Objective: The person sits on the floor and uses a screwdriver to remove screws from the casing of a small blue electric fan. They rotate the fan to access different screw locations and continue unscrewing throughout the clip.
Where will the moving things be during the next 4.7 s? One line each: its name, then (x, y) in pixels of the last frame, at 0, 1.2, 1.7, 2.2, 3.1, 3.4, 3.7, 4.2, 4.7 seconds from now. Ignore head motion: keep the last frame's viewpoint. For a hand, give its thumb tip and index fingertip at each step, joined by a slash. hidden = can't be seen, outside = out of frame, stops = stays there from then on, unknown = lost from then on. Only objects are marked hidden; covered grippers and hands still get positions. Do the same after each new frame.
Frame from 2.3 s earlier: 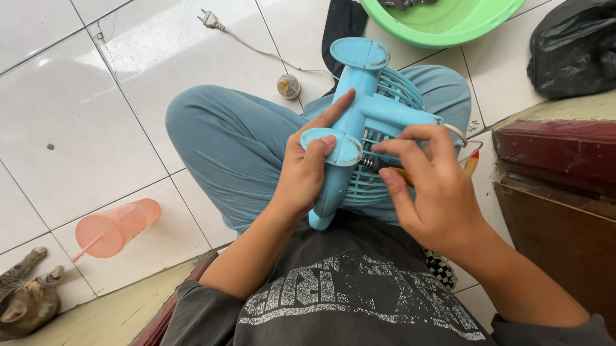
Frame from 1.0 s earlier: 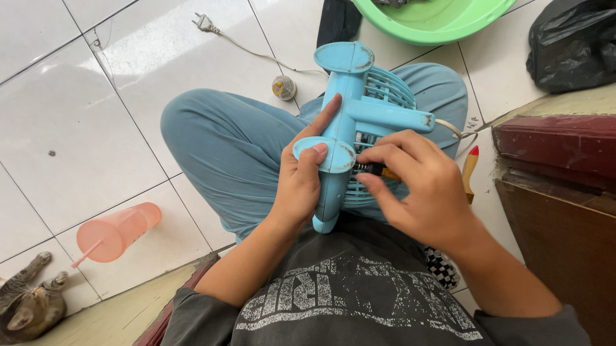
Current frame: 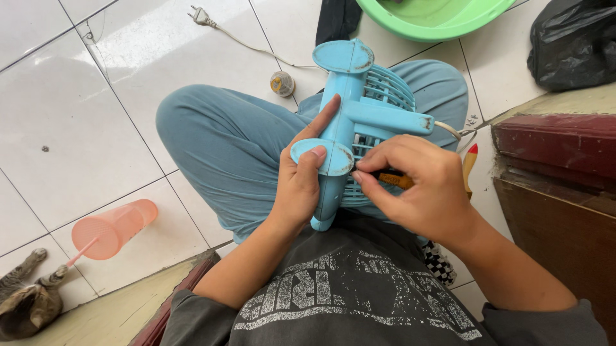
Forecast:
left hand: (321, 151)/(333, 103) (316, 148)/(323, 102) (351, 184)/(352, 131) (355, 189)/(345, 158) (356, 197)/(343, 162) (346, 201)/(345, 164) (344, 196)/(350, 156) (343, 191)/(345, 159) (343, 191)/(346, 160)
right hand: (360, 176)/(365, 165) (393, 181)/(394, 174) (407, 186)/(395, 171) (386, 186)/(380, 178) (383, 189)/(377, 179) (396, 194)/(384, 178) (399, 189)/(386, 174) (390, 189)/(373, 170) (389, 187)/(373, 177)

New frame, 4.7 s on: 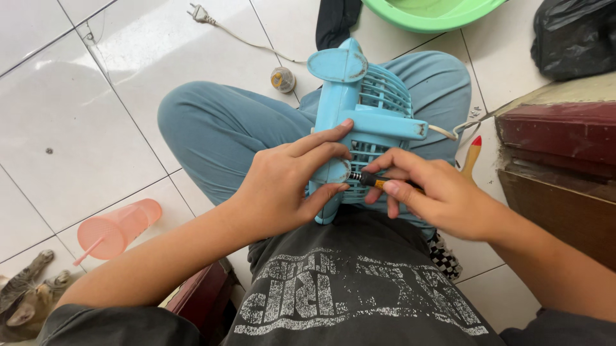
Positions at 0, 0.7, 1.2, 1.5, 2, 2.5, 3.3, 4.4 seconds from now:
small blue electric fan: (356, 130) (354, 129) (352, 129) (349, 130) (379, 124) (381, 132) stops
orange and black screwdriver: (382, 183) (377, 180) (398, 183) (402, 175) (411, 186) (452, 195) (505, 207) (453, 162)
left hand: (340, 188)/(342, 156) (338, 192)/(339, 160) (333, 187)/(336, 155) (348, 178)/(334, 150) (376, 187)/(405, 148) (405, 180)/(404, 175) (476, 209)/(475, 194) (452, 203)/(441, 181)
right hand: (388, 185)/(372, 174) (375, 188)/(363, 169) (387, 187)/(373, 169) (405, 181)/(395, 167) (420, 179)/(408, 162) (416, 182)/(401, 177) (493, 199)/(488, 196) (449, 161)/(453, 158)

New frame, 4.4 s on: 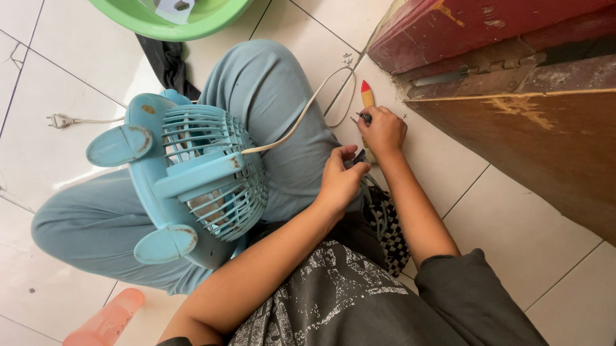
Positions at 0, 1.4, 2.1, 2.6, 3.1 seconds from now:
orange and black screwdriver: (367, 117) (394, 152) (199, 301) (203, 311) (237, 257)
small metal screwdriver bit: hidden hidden (167, 272) (195, 258) (219, 246)
left hand: (367, 165)/(354, 148) (361, 174)/(351, 144) (143, 281)/(159, 257) (152, 302)/(145, 288) (168, 310)/(123, 271)
right hand: (362, 119)/(365, 114) (365, 149)/(370, 142) (195, 300)/(167, 274) (184, 304)/(165, 281) (250, 271)/(222, 241)

